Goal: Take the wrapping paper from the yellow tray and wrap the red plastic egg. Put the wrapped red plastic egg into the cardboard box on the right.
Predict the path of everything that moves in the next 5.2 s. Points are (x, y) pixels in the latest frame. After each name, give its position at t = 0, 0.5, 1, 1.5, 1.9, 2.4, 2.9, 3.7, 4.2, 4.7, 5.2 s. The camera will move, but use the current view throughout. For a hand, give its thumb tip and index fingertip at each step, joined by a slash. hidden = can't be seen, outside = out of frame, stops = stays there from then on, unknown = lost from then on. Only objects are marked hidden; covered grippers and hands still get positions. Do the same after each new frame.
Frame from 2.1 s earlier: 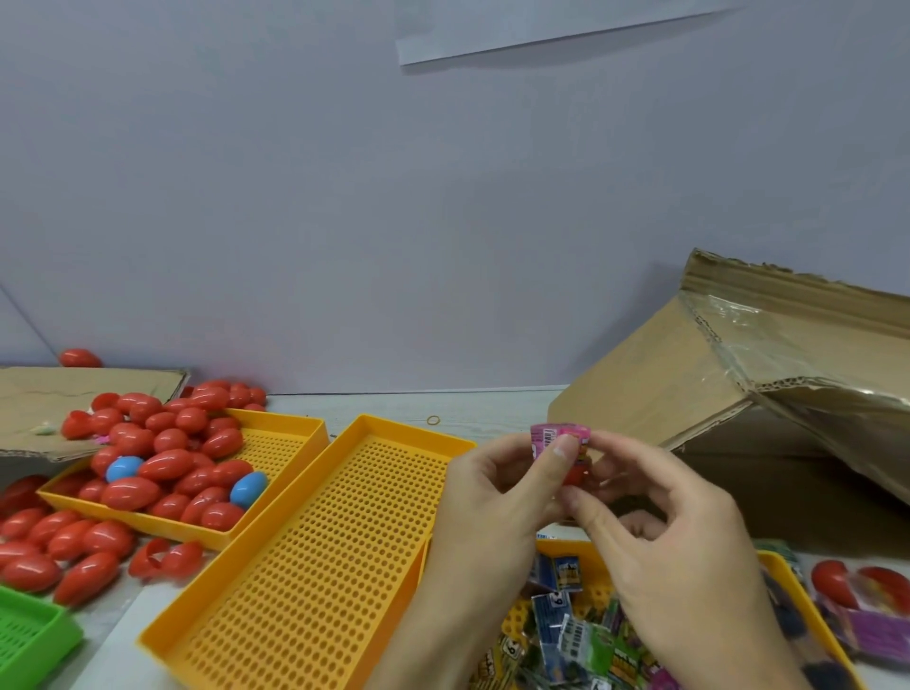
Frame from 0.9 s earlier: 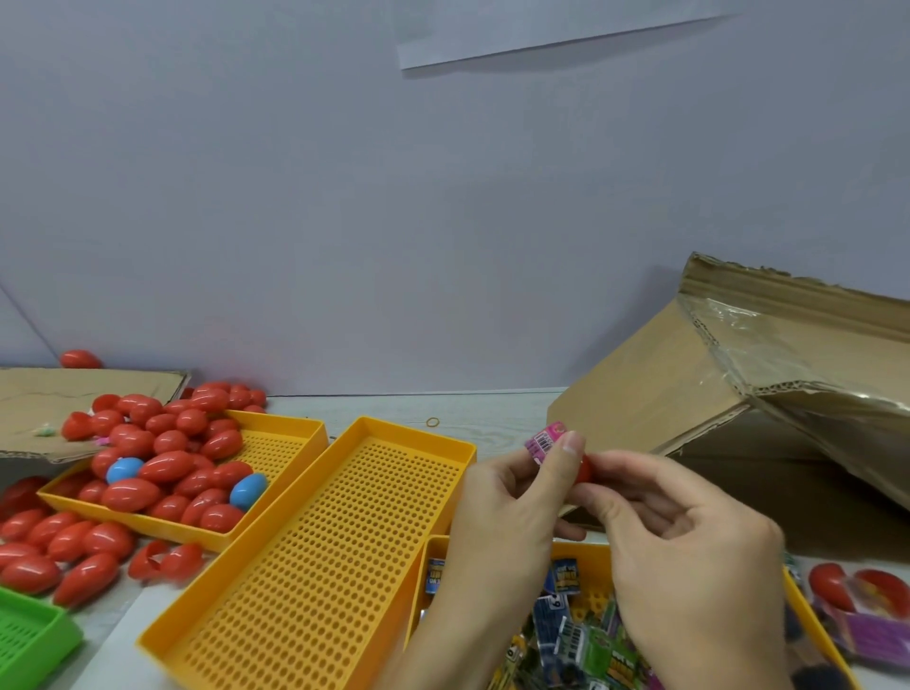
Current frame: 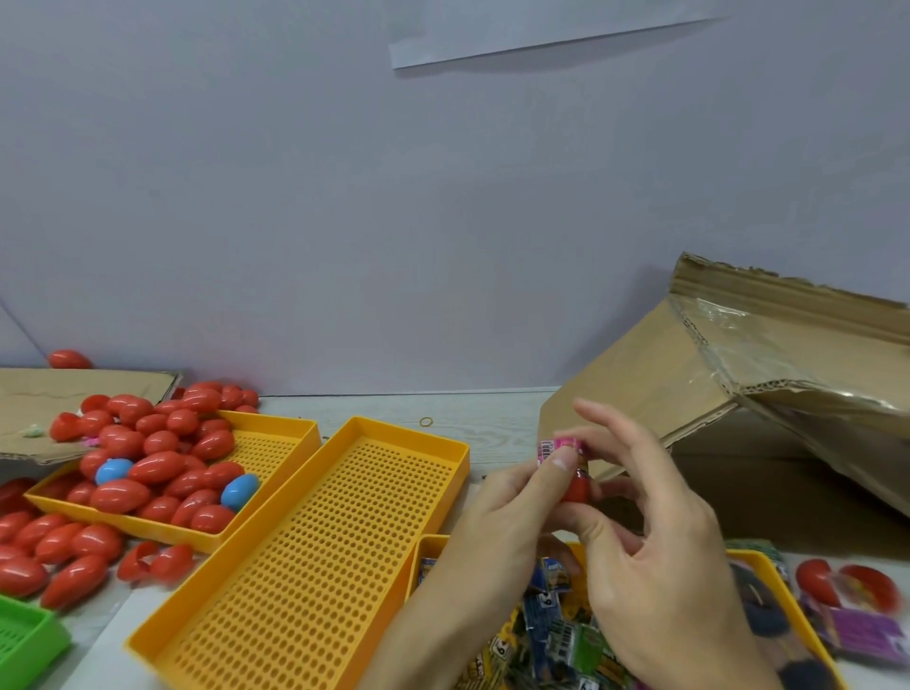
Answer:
red plastic egg: (574, 481) (580, 474) (574, 479) (566, 475) (566, 467) (555, 470) (563, 466) (556, 461) (621, 354) hidden hidden
pink wrapping sleeve: (563, 451) (580, 462) (576, 469) (568, 468) (568, 461) (555, 466) (563, 460) (556, 455) (612, 341) hidden hidden
left hand: (577, 441)/(620, 479) (560, 434)/(616, 485) (566, 438)/(610, 486) (546, 437)/(596, 459) (551, 428)/(586, 467) (529, 448)/(582, 471) (553, 449)/(579, 455) (543, 449)/(578, 455) (630, 346)/(599, 353) (626, 331)/(649, 338) (290, 396)/(291, 395)
right hand: (557, 512)/(566, 415) (554, 511)/(574, 428) (549, 507)/(566, 426) (546, 508)/(558, 431) (548, 493)/(557, 432) (532, 513)/(547, 435) (548, 500)/(556, 434) (539, 493)/(550, 440) (555, 471)/(554, 442) (510, 479)/(496, 469) (546, 507)/(525, 508)

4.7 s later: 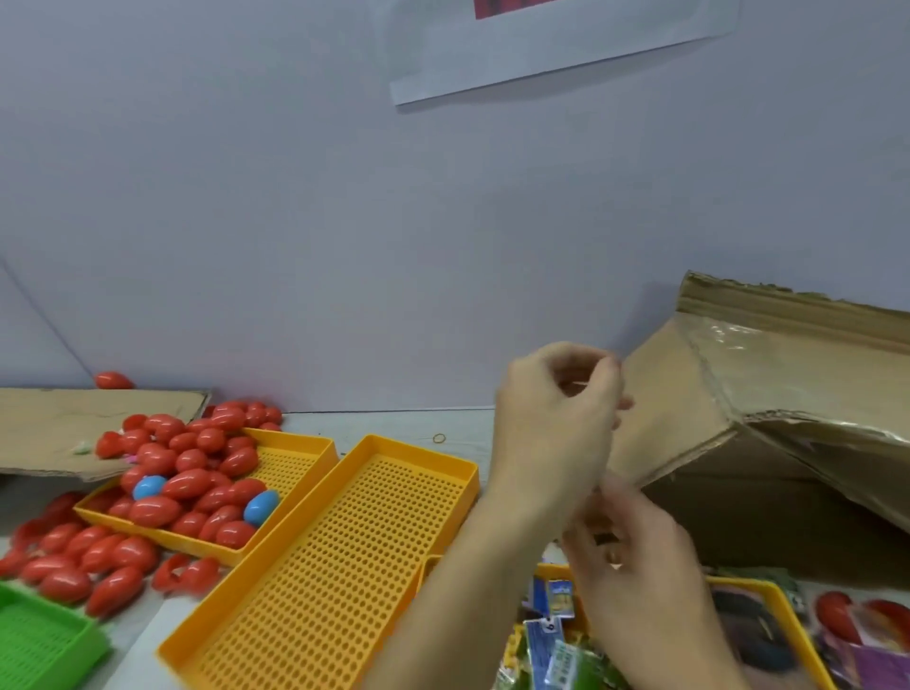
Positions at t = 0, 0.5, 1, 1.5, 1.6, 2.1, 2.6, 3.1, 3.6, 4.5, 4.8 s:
red plastic egg: hidden hidden hidden (282, 393) (300, 386) (486, 442) (525, 483) (536, 471) (543, 469) (545, 496) (535, 493)
left hand: (624, 357)/(646, 366) (310, 415)/(311, 414) unknown
right hand: (513, 504)/(496, 495) (549, 532)/(525, 533) unknown

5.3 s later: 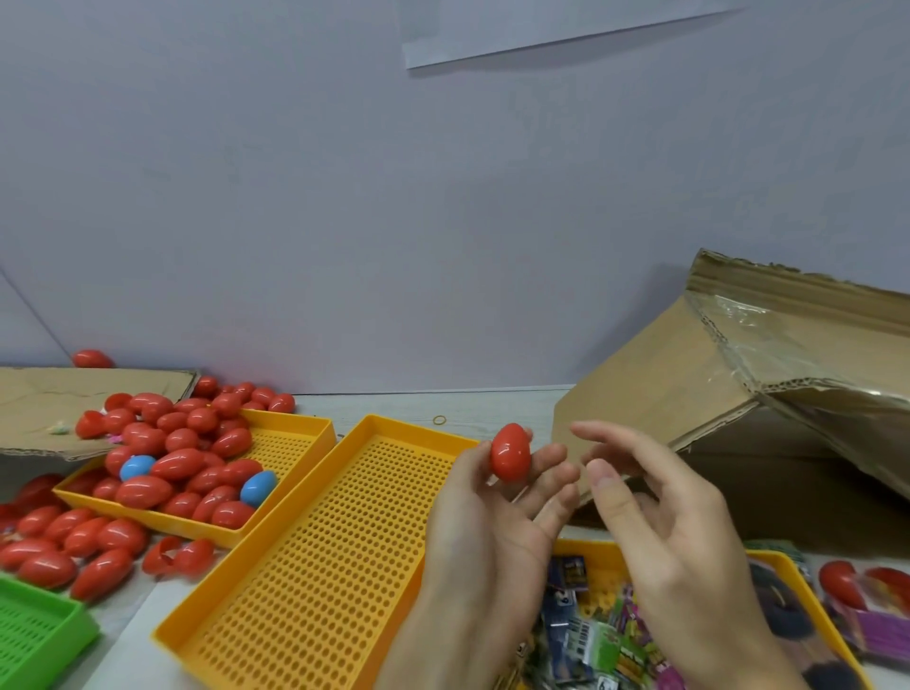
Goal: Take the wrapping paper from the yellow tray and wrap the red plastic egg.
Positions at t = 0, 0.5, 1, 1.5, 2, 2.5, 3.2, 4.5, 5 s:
red plastic egg: (510, 452) (476, 446) (480, 449) (496, 449) (533, 490) (520, 483) (531, 487) (515, 482) (510, 478)
green wrapping sleeve: (593, 643) (593, 643) (588, 654) (589, 526) (602, 490) (594, 483) (601, 487) (579, 490) (578, 476)
left hand: (512, 439)/(543, 437) (505, 437)/(474, 422) (508, 437)/(478, 419) (500, 445)/(510, 426) (605, 475)/(593, 483) (581, 458)/(586, 491) (596, 464)/(595, 491) (567, 466)/(577, 488) (566, 461)/(572, 482)
right hand: (588, 465)/(565, 435) (560, 527)/(540, 550) (543, 661)/(557, 627) (586, 505)/(574, 514) (621, 465)/(601, 449) (620, 461)/(596, 460) (614, 461)/(576, 462) (602, 475)/(569, 456) (596, 489)/(573, 448)

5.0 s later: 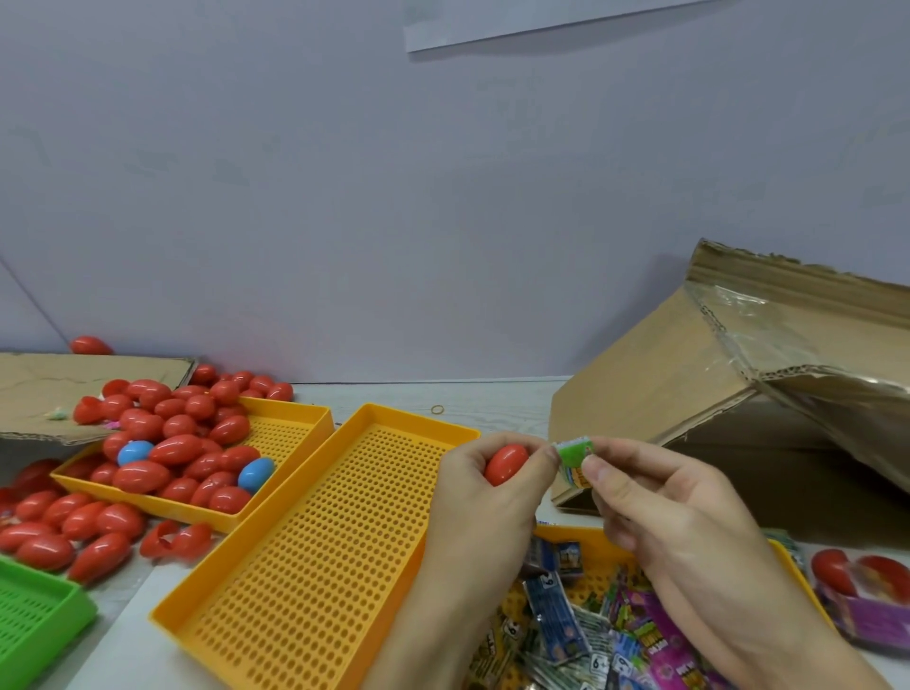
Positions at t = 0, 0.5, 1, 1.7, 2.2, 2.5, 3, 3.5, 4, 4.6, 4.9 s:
red plastic egg: (506, 464) (517, 459) (550, 455) (547, 456) (560, 459) (565, 458) (566, 460) (563, 463) (552, 453) stops
green wrapping sleeve: (574, 461) (597, 451) (602, 446) (583, 443) (592, 453) (595, 453) (598, 457) (591, 457) (577, 436) stops
left hand: (563, 448)/(568, 468) (566, 453)/(560, 451) (564, 452)/(565, 433) (591, 462)/(563, 432) (600, 478)/(574, 430) (601, 475)/(579, 437) (587, 462)/(583, 433) (582, 461)/(595, 437) (563, 444)/(570, 426) (565, 445)/(562, 427) (570, 448)/(567, 426)
right hand: (592, 474)/(570, 434) (615, 447)/(598, 422) (619, 443)/(606, 430) (601, 458)/(593, 438) (605, 444)/(601, 437) (614, 445)/(609, 418) (614, 445)/(604, 437) (607, 449)/(599, 428) (590, 466)/(594, 426) (577, 474)/(583, 437) (578, 475)/(582, 435)

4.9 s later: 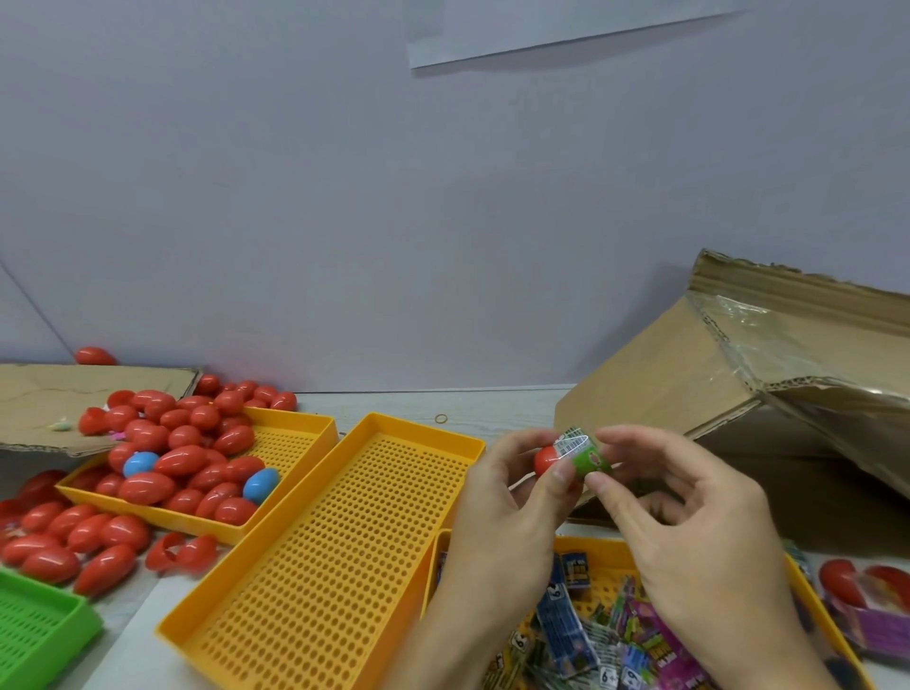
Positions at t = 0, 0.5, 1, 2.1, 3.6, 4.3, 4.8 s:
red plastic egg: (553, 461) (554, 460) (558, 458) (563, 459) (559, 467) (574, 469) (580, 468)
left hand: (576, 459)/(573, 436) (566, 456)/(577, 435) (564, 454)/(579, 436) (589, 456)/(589, 430) (585, 445)/(611, 450) (559, 433)/(603, 477) (565, 436)/(602, 493)
right hand: (584, 486)/(588, 446) (578, 490)/(586, 444) (578, 488)/(589, 439) (589, 484)/(599, 436) (555, 510)/(569, 435) stops

